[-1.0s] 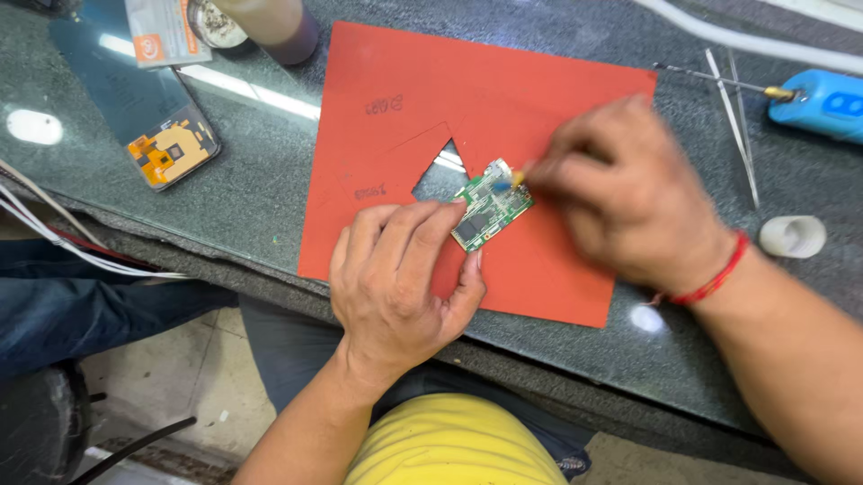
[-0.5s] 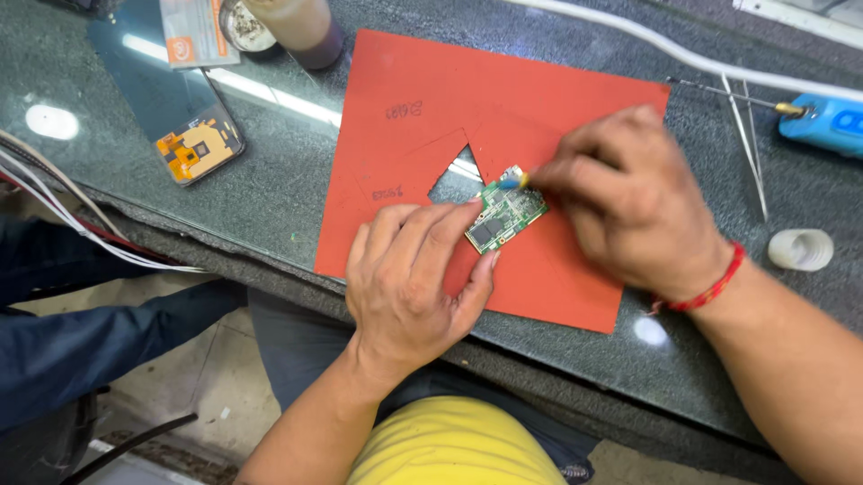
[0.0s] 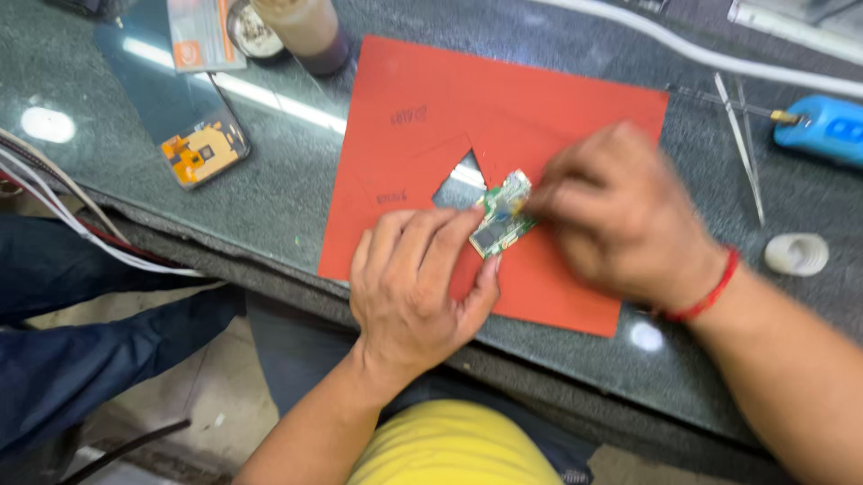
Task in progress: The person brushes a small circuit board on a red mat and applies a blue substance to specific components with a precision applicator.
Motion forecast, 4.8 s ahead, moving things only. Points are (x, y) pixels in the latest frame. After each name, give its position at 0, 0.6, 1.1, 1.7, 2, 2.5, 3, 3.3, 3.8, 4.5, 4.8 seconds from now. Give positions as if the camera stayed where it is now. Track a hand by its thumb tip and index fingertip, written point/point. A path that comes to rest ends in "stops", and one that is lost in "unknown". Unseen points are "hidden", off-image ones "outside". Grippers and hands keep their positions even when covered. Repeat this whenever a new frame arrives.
small brush with blue and yellow head: (515, 207) (491, 249) (511, 262) (531, 260) (547, 260) (546, 265) (545, 259) (531, 248) (510, 249) (512, 260) (524, 257)
left hand: (490, 261)/(475, 210) (482, 291)/(482, 268) (484, 304)/(489, 267) (478, 302)/(480, 272) (482, 300)/(481, 281) (480, 306)/(481, 262) (479, 307)/(483, 275) (473, 310)/(477, 275) (468, 318)/(474, 279) stops
right hand: (554, 200)/(538, 194) (541, 236)/(519, 234) (566, 263)/(532, 257) (578, 262)/(545, 253) (598, 286)/(557, 260) (581, 317)/(547, 272) (584, 303)/(544, 270) (567, 301)/(533, 261) (550, 310)/(510, 268) (545, 314)/(520, 276) (571, 301)/(538, 268)

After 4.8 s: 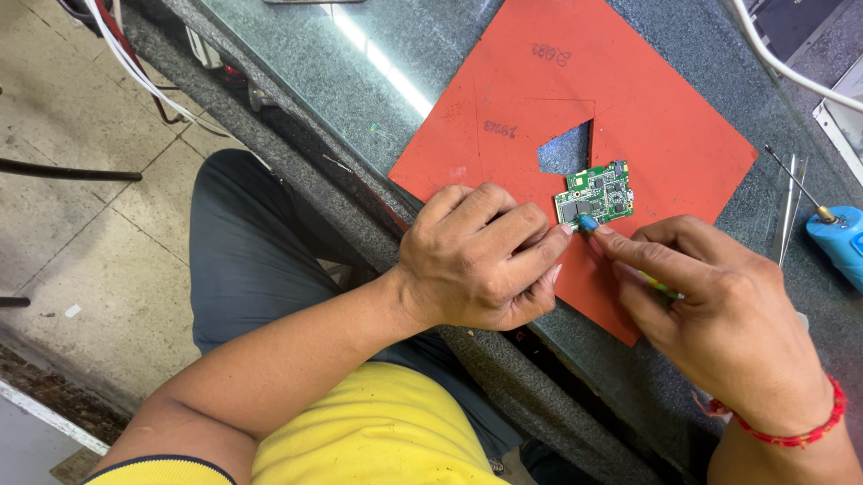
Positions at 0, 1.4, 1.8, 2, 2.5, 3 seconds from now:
small green circuit board: (596, 195) (596, 195) (596, 195) (591, 194) (612, 183) (617, 167)
small brush with blue and yellow head: (591, 226) (570, 209) (591, 178) (581, 209) (619, 179) (629, 141)
left hand: (549, 260)/(560, 230) (542, 258)/(545, 235) (548, 253)/(568, 207) (554, 245)/(570, 155) (570, 209)/(586, 158) (565, 202)/(623, 119)
right hand: (621, 278)/(604, 240) (633, 199)/(600, 190) (617, 217)/(582, 200) (599, 234)/(595, 223) (629, 214)/(620, 202) (651, 164)/(647, 152)

